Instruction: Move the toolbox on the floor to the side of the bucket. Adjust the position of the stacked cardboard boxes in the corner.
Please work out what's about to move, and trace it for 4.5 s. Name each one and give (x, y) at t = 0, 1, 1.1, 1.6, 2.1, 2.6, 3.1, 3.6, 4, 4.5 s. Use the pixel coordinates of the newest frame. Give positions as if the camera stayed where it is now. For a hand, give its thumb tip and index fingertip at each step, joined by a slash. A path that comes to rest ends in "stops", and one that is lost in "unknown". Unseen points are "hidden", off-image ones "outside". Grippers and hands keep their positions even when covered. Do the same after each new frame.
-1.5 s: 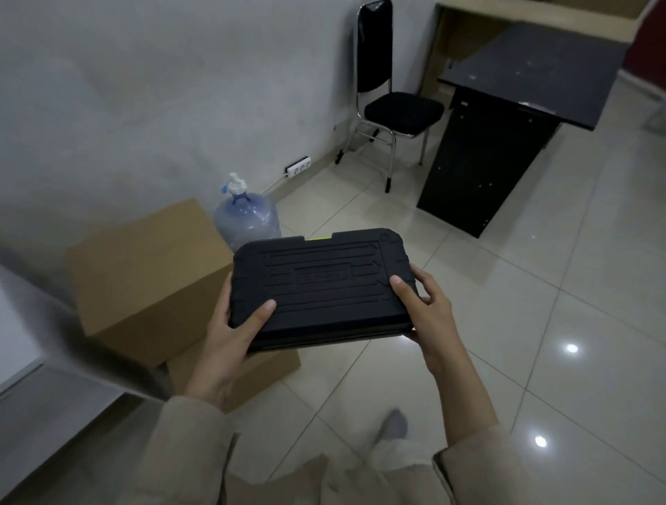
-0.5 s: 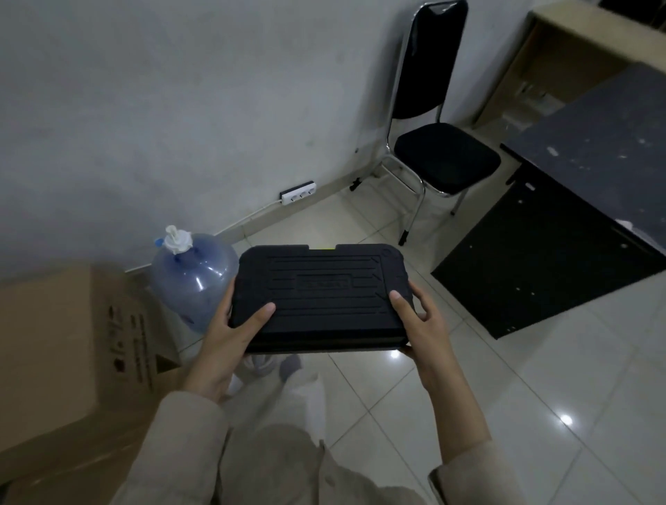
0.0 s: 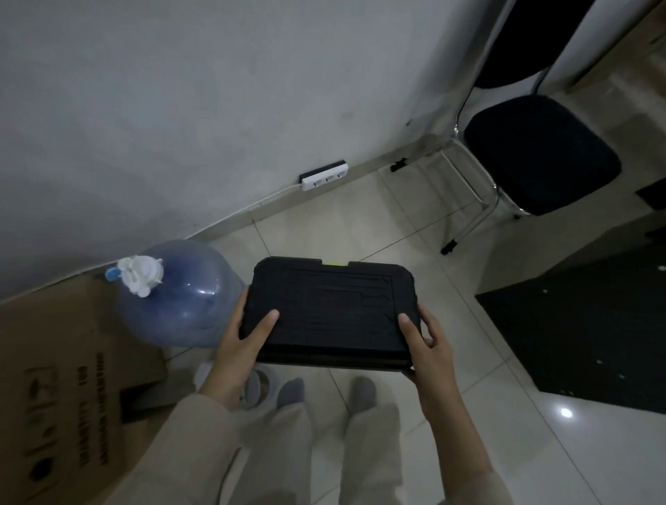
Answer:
black plastic toolbox: (331, 310) (319, 301) (318, 301) stops
cardboard box with printed side: (52, 416) (52, 416) (52, 416) (52, 416) (52, 416) (52, 416) outside outside outside outside
left hand: (279, 308)/(261, 282) (299, 301)/(286, 292) (300, 303)/(286, 293) (294, 304)/(294, 293) (165, 332)/(165, 317) outside outside outside outside outside
right hand: (396, 315)/(407, 297) (348, 304)/(352, 298) (347, 304)/(351, 297) (321, 295)/(315, 286) (254, 275)/(241, 267) (100, 356)/(75, 356) outside outside outside outside

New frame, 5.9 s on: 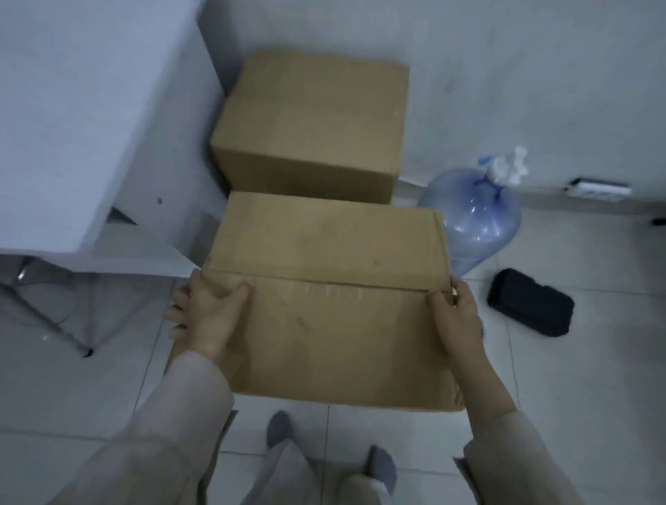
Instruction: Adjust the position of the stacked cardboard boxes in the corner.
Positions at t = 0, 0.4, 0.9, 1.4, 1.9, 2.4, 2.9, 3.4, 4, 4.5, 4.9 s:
cardboard box with printed side: (312, 125) (312, 125) (312, 125) (312, 125) (312, 125) (331, 173) (319, 200) (324, 197) (323, 196) (330, 190) (331, 181)
cardboard box with taped top seam: (328, 297) (367, 205) (333, 49) outside (334, 20) (334, 20) (334, 20) (334, 20) outside outside outside
left hand: (249, 279)/(198, 265) (201, 143)/(116, 114) outside outside outside (278, 145)/(237, 136) (266, 164)/(213, 145) (276, 154)/(221, 133) (277, 183)/(229, 156) (280, 177)/(234, 148) (266, 161)/(221, 134)
right hand: (435, 293)/(436, 277) (612, 141)/(594, 107) outside outside outside (378, 152)/(422, 141) (371, 183)/(409, 167) (386, 165)/(423, 145) (389, 164)/(418, 141) (426, 150)/(415, 152) (419, 155)/(420, 138)

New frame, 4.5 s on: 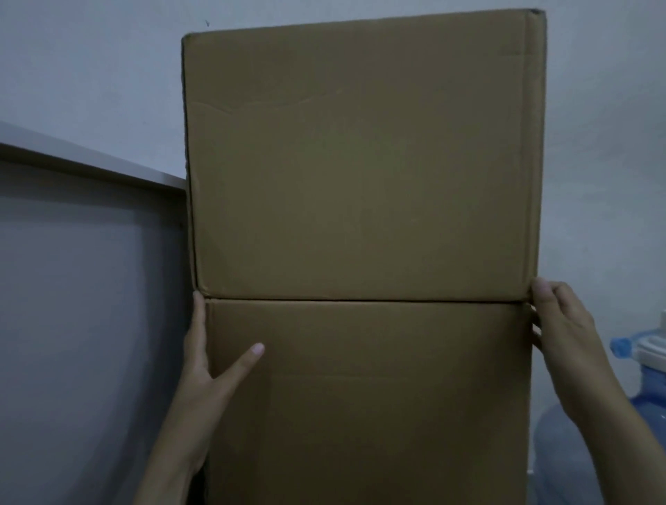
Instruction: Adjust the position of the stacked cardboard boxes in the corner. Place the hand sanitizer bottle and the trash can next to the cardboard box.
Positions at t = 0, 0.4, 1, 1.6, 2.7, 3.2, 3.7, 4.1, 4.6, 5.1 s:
cardboard box with printed side: (366, 404) (362, 404) (363, 404) (360, 403) (341, 347) (352, 355) (368, 367) stops
cardboard box with taped top seam: (364, 161) (352, 159) (358, 169) (422, 243) (422, 243) (422, 243) (422, 243) (422, 243) hidden hidden
blue water jug with tap: (593, 453) (593, 453) (593, 453) (593, 453) (593, 453) (593, 453) (593, 453) outside outside (574, 478)
left hand: (271, 342)/(199, 285) (249, 338)/(187, 281) (249, 329)/(204, 287) (266, 461)/(236, 403) (85, 489)/(110, 474) unknown
right hand: (534, 278)/(512, 297) (521, 297)/(505, 284) (507, 321)/(525, 279) (472, 444)/(505, 377) unknown

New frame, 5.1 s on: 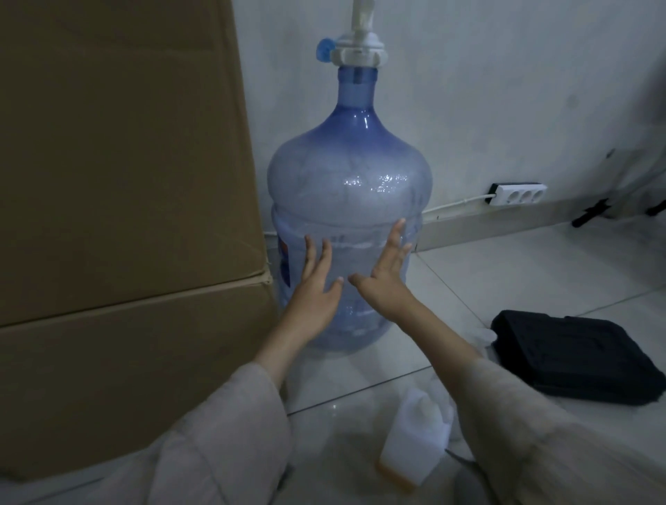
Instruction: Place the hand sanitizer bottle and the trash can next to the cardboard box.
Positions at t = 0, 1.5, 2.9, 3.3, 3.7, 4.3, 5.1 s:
blue water jug with tap: (349, 219) (347, 261) stops
rounded white pump bottle: (463, 375) (412, 342) outside outside outside outside outside
pump bottle with amber residue: (416, 439) (416, 439) outside outside outside stops
left hand: (341, 274)/(325, 234) (420, 369)/(390, 318) outside outside outside (186, 471)/(197, 467) outside
right hand: (350, 279)/(396, 225) (436, 365)/(438, 286) outside outside outside (195, 497)/(180, 484) (487, 471)/outside

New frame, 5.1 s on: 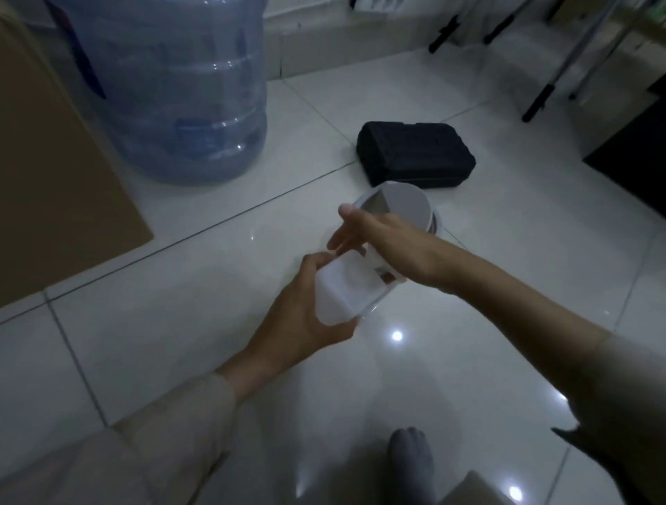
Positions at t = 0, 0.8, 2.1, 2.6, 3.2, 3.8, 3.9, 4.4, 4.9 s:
square white pump bottle: (349, 288) outside outside stops
small gray swing-lid trash can: (401, 213) (401, 213) (401, 213) (401, 213) (396, 232) (49, 270) outside outside outside
left hand: (367, 320)/(339, 257) outside outside (103, 203)/(110, 191) (385, 223)/(345, 208) outside outside outside outside
right hand: (339, 203)/(323, 251) outside outside (296, 149)/(303, 139) (405, 196)/(398, 196) (57, 226)/(47, 213) outside outside outside

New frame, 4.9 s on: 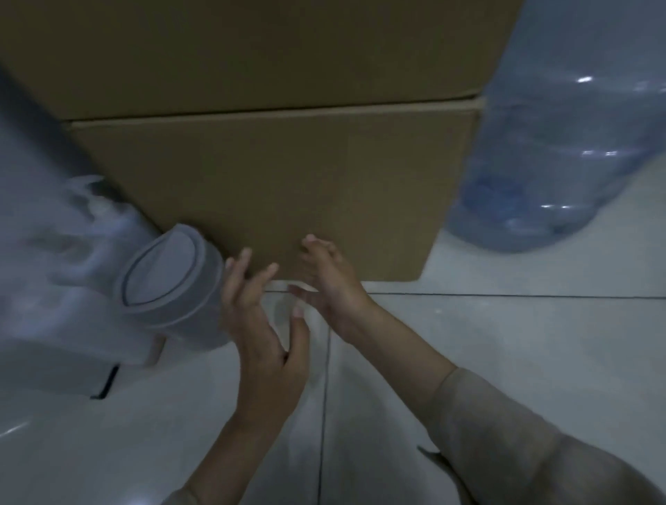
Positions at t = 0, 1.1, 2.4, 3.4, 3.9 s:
black plastic toolbox: hidden outside outside (330, 323) (326, 321)
left hand: (294, 304)/(277, 263) outside (576, 328)/(562, 303) (261, 332)/(235, 310) (326, 337)/(308, 291)
right hand: (305, 239)/(295, 246) outside outside (390, 337)/(399, 304) (347, 399)/(338, 318)

